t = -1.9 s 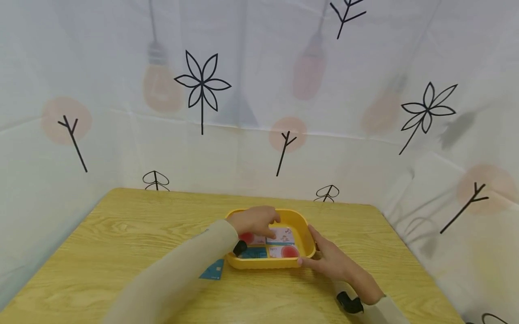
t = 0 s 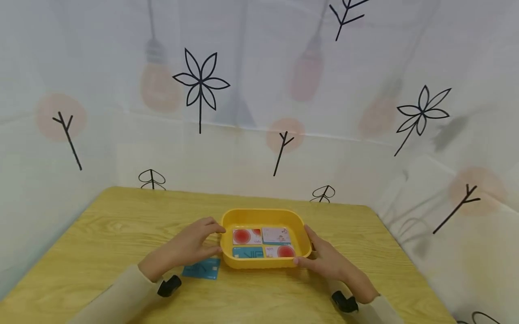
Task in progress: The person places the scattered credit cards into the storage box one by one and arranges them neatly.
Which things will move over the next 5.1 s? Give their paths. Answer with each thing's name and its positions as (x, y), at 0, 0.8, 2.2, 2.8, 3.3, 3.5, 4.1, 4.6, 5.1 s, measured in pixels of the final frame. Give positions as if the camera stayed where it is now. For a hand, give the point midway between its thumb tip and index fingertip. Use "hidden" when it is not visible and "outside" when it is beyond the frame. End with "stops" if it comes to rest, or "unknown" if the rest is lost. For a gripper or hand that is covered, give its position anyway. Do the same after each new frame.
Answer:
blue VIP credit card: (202, 268) (202, 268) (203, 268) (204, 269) (203, 269) (203, 268) (202, 269) (197, 266) (192, 250)
left hand: (230, 243) (217, 257) (208, 269) (207, 269) (209, 270) (210, 269) (210, 271) (204, 268) (200, 253)

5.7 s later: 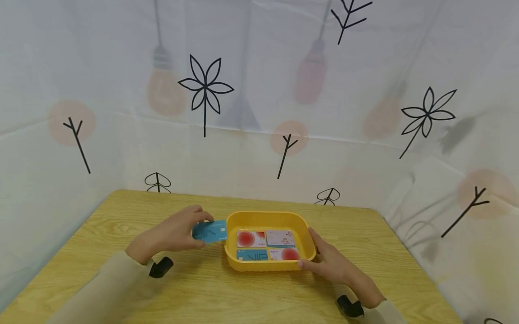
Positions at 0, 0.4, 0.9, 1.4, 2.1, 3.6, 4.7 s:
blue VIP credit card: (209, 231) (225, 229) (242, 230) (251, 232) (255, 233) (255, 238) (256, 237)
left hand: (216, 235) (232, 233) (249, 233) (258, 235) (261, 236) (259, 239) (259, 240)

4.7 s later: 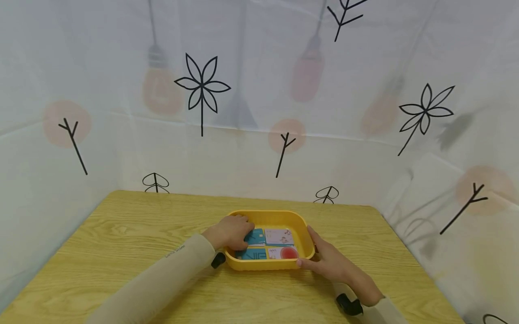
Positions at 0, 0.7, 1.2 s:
left hand: (258, 239) (257, 236) (248, 234)

